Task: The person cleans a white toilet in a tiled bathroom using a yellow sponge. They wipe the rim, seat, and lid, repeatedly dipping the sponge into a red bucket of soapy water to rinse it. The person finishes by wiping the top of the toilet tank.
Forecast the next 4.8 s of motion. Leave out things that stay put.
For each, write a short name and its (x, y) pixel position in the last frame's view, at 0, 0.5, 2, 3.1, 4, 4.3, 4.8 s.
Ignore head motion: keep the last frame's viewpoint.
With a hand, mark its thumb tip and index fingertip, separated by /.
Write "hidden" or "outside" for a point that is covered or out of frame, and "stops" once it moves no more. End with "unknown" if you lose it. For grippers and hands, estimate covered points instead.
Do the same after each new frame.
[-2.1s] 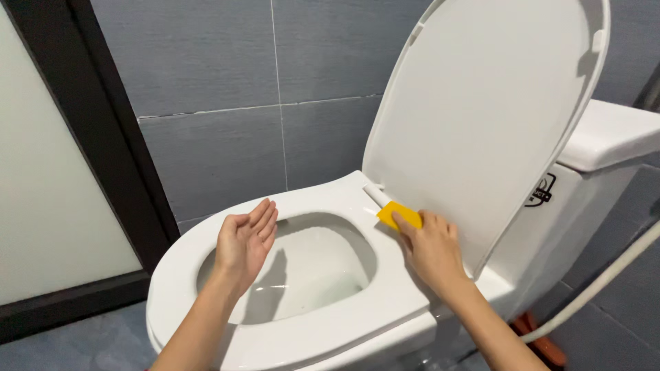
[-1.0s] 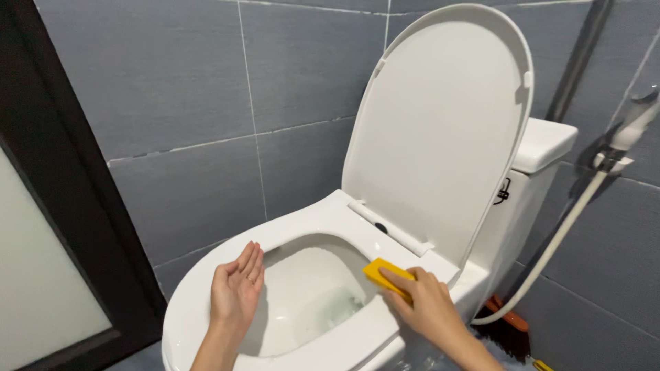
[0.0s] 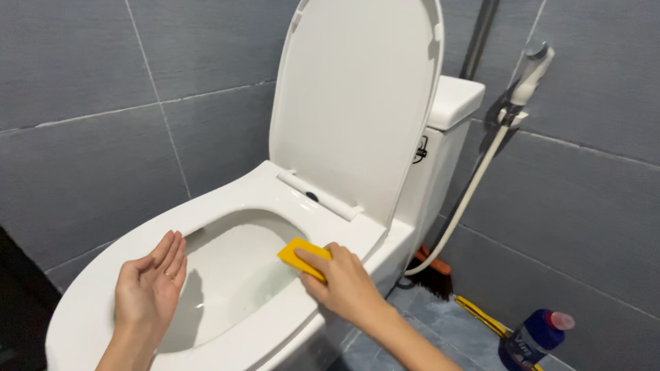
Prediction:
yellow sponge-like scrub brush: (305, 259) (346, 228) (330, 259) (328, 246) (290, 179) (294, 181) (329, 192)
left hand: (148, 258)/(173, 236) (151, 259)/(173, 237) (128, 270)/(154, 240) (68, 300)/(92, 268) (76, 265)/(101, 249) (101, 279)/(118, 256) (108, 263)/(131, 241)
right hand: (307, 280)/(302, 253) (341, 250)/(343, 221) (327, 280)/(325, 250) (329, 264)/(320, 237) (290, 195)/(288, 177) (294, 199)/(294, 178) (330, 209)/(327, 188)

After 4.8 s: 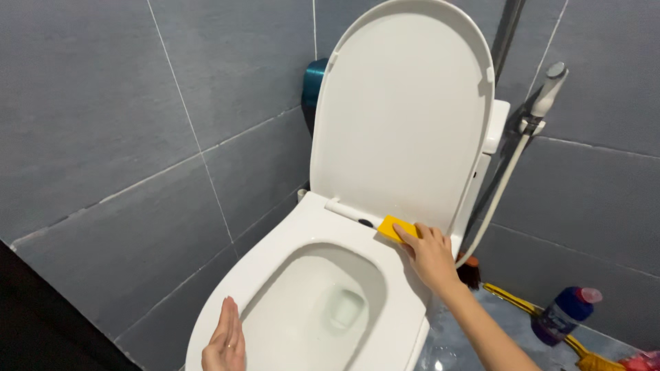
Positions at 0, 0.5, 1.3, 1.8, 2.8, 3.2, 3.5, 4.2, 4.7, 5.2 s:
yellow sponge-like scrub brush: (399, 231) (364, 218) (298, 212) (324, 198) (349, 211) (319, 209) (248, 262) (364, 225) (404, 253) (403, 301)
left hand: (222, 332)/(229, 304) (214, 345)/(215, 315) (192, 353)/(191, 331) (201, 350)/(197, 331) (202, 347)/(202, 325) (203, 348)/(202, 323) (204, 347)/(202, 323) (216, 313)/(209, 294) (202, 333)/(205, 308) (196, 365)/(200, 337)
right hand: (404, 246)/(396, 227) (366, 233)/(360, 215) (300, 226)/(296, 208) (326, 211)/(321, 195) (354, 224)/(346, 208) (319, 224)/(316, 205) (254, 279)/(244, 256) (372, 240)/(362, 221) (406, 271)/(399, 247) (409, 321)/(397, 295)

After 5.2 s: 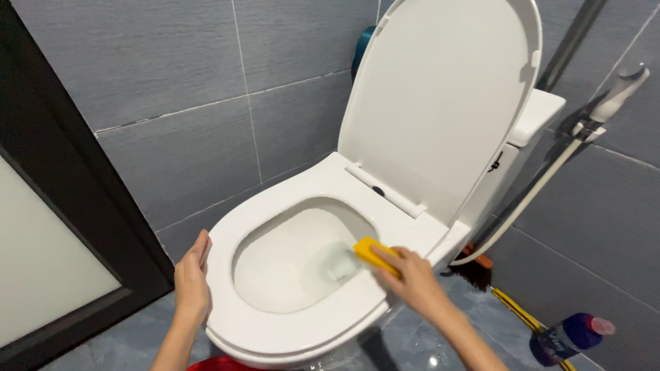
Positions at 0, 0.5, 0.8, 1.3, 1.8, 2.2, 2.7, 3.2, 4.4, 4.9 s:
yellow sponge-like scrub brush: (377, 256) (381, 241) (388, 220) (356, 272) (332, 286) (379, 249) (312, 321) (431, 246) (445, 237) (407, 206)
left hand: (192, 248)/(202, 233) (192, 251)/(205, 234) (196, 251)/(205, 234) (195, 252)/(207, 236) (195, 255)/(208, 237) (197, 255)/(208, 238) (197, 256)/(210, 240) (199, 256)/(212, 240) stops
right hand: (376, 273)/(374, 250) (378, 256)/(379, 234) (387, 237)/(385, 215) (354, 293)/(354, 266) (333, 302)/(325, 278) (377, 266)/(375, 242) (312, 345)/(310, 308) (421, 261)/(429, 237) (430, 251)/(445, 227) (402, 223)/(402, 202)

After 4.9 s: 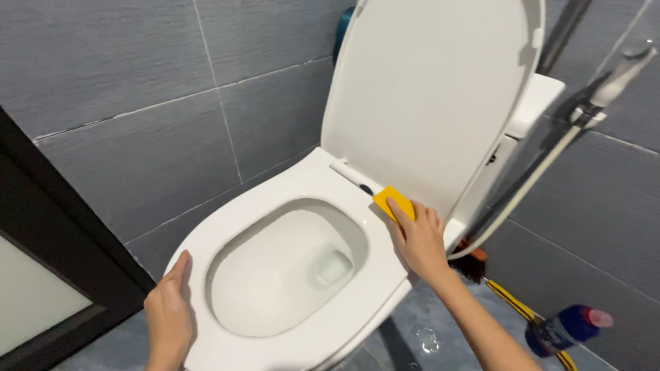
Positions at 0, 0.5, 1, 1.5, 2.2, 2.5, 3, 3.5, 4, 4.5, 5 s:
yellow sponge-like scrub brush: (395, 205) (334, 166) (292, 160) (206, 217) (246, 221) (231, 232) (307, 190) (325, 204) (359, 243) (333, 180) (340, 166)
left hand: (170, 276)/(183, 257) (172, 281)/(182, 260) (179, 278)/(183, 256) stops
right hand: (390, 224)/(390, 200) (335, 181)/(331, 161) (289, 176)/(289, 155) (210, 236)/(203, 212) (244, 247)/(249, 209) (234, 261)/(236, 220) (312, 210)/(309, 182) (343, 197)/(316, 203) (374, 241)/(349, 240) (337, 197)/(331, 177) (344, 182)/(339, 162)

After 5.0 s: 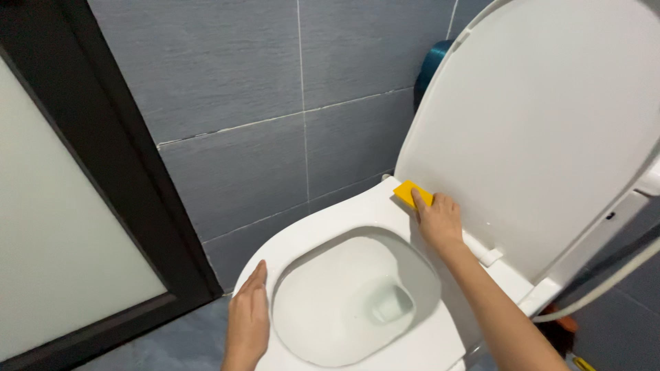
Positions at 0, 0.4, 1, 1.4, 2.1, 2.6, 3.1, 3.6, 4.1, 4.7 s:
yellow sponge-like scrub brush: (415, 196) (454, 229) (456, 228) (408, 190) (299, 215) (397, 185) (272, 230) (244, 261) outside (218, 344)
left hand: (257, 286)/(260, 265) (253, 286)/(256, 266) (230, 254)/(227, 241) (214, 250)/(227, 241) (223, 243)/(228, 236) (223, 249)/(236, 234) (212, 256)/(228, 241) (168, 270)/(187, 253) (204, 286)/(233, 279) (203, 283)/(238, 282)
right hand: (418, 213)/(414, 192) (457, 248)/(455, 222) (457, 248)/(456, 221) (409, 205)/(409, 184) (303, 231)/(301, 208) (396, 202)/(398, 180) (276, 248)/(274, 224) (248, 283)/(239, 255) outside (239, 350)/(210, 343)

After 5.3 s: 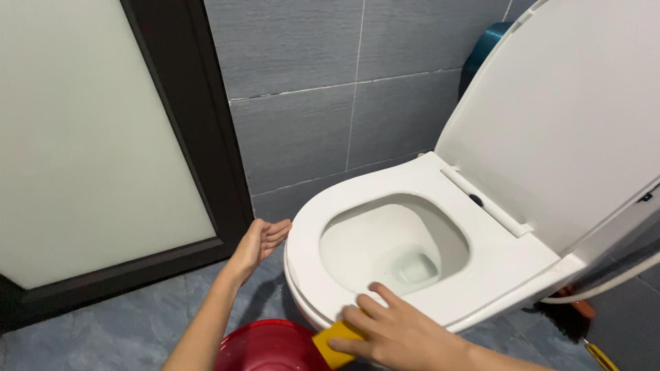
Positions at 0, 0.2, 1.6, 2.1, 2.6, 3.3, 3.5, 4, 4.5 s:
yellow sponge-like scrub brush: (339, 342) (354, 348) (316, 243) (332, 262) (329, 213) (314, 215) (330, 191) (419, 178) (345, 201)
left hand: (265, 222)/(286, 223) (265, 224)/(284, 222) (262, 231)/(284, 225) (291, 246)/(287, 222) stops
right hand: (361, 345)/(330, 341) (379, 355)/(342, 350) (319, 263)/(310, 236) (335, 283)/(324, 254) (329, 230)/(334, 202) (314, 234)/(310, 206) (329, 210)/(330, 185) (413, 195)/(421, 172) (340, 216)/(348, 190)

